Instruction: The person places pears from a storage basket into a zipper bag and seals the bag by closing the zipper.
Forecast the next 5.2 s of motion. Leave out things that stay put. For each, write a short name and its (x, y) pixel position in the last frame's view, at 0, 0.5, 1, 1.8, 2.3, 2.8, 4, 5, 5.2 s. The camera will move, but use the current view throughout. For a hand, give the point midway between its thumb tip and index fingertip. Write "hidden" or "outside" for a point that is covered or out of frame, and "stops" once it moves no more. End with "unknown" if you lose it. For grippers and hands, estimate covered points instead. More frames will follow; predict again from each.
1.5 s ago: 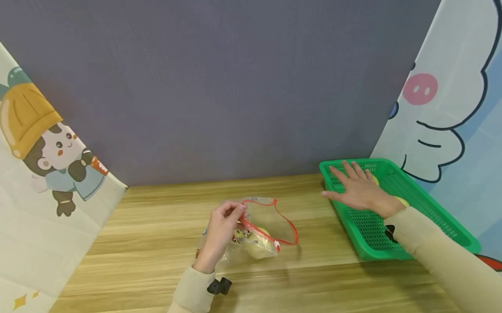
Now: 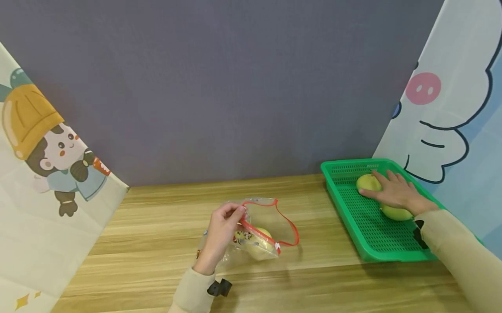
oval yellow pear: (396, 211) (396, 211) (396, 211) (392, 210) (388, 213) hidden (375, 197) (363, 194) (362, 194)
right hand: (373, 181) (378, 185) (381, 189) (382, 205) (377, 212) unknown

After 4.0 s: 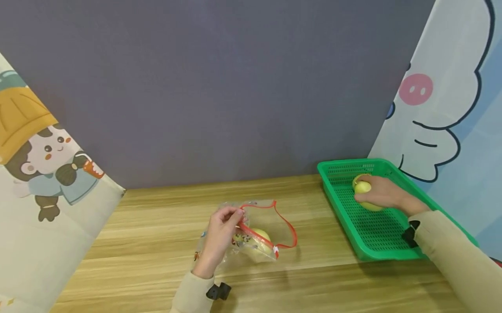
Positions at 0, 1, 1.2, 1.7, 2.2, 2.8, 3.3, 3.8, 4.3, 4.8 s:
oval yellow pear: (369, 196) (356, 193) (353, 193) (345, 193) (340, 194) (326, 200) (315, 205) (305, 210) (297, 215) (287, 221)
right hand: (359, 190) (347, 189) (345, 190) (338, 190) (332, 192) (318, 199) (307, 206) (298, 211) (290, 217) (278, 223)

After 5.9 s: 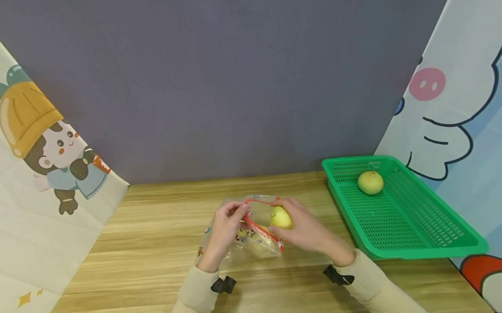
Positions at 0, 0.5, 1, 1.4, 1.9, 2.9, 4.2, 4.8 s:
oval yellow pear: (282, 220) (277, 229) (278, 238) stops
right hand: (272, 219) (272, 217) (275, 230) (276, 232) (284, 224) (297, 201) (323, 175) (333, 170)

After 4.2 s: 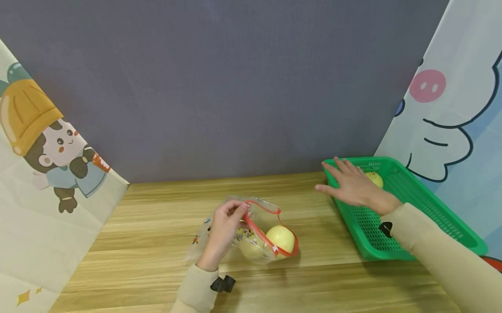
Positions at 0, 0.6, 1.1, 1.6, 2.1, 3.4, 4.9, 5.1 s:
oval yellow pear: (280, 241) (280, 241) (280, 239) (279, 235) (272, 240) (269, 235) (266, 237) (265, 238)
round yellow pear: (373, 181) (373, 181) (371, 184) (368, 187) (366, 190) (368, 197) (365, 204) (365, 206)
left hand: (251, 208) (251, 208) (252, 205) (251, 201) (246, 201) (245, 193) stops
right hand: (324, 175) (334, 170) (345, 169) (354, 170) (361, 179) (367, 192) (359, 203) (358, 205)

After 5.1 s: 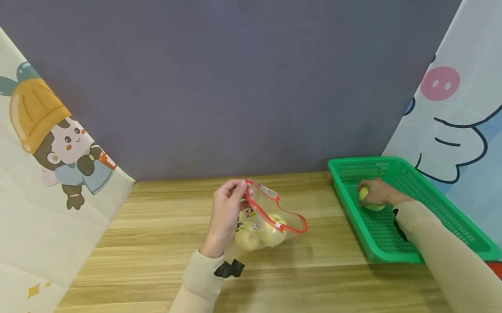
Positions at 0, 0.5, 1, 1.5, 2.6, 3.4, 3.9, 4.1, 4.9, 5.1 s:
oval yellow pear: (273, 230) (273, 229) (275, 232) (277, 236) stops
round yellow pear: (371, 197) (365, 197) (361, 189) (359, 181) (347, 179) (340, 183) (332, 189) (328, 192) (317, 203) (310, 207)
left hand: (250, 185) (250, 181) (257, 184) (260, 187) (262, 189) (263, 189) stops
right hand: (363, 199) (357, 196) (353, 187) (351, 176) (340, 174) (333, 174) (325, 181) (321, 185) (310, 196) (306, 200)

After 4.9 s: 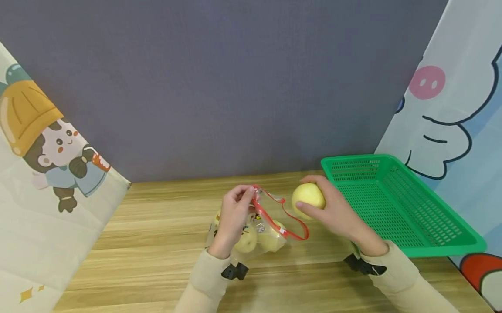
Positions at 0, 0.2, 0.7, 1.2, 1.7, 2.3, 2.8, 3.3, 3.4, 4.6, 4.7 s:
clear zipper bag with red seal: (259, 223) (259, 223) (258, 224) (257, 224) (256, 225) (256, 226) (256, 225) (255, 225) (255, 225) (247, 225) (247, 225)
round yellow pear: (308, 201) (302, 204) (295, 210) (287, 214) (279, 217) (269, 218) (259, 220) (250, 223) (250, 223) hidden hidden
left hand: (258, 190) (258, 190) (258, 190) (258, 191) (257, 191) (254, 190) (254, 190) (254, 190) (254, 191) (277, 230) (282, 237)
right hand: (302, 194) (298, 197) (290, 204) (281, 210) (277, 213) (279, 209) (280, 208) (278, 205) (278, 205) (280, 201) (280, 201)

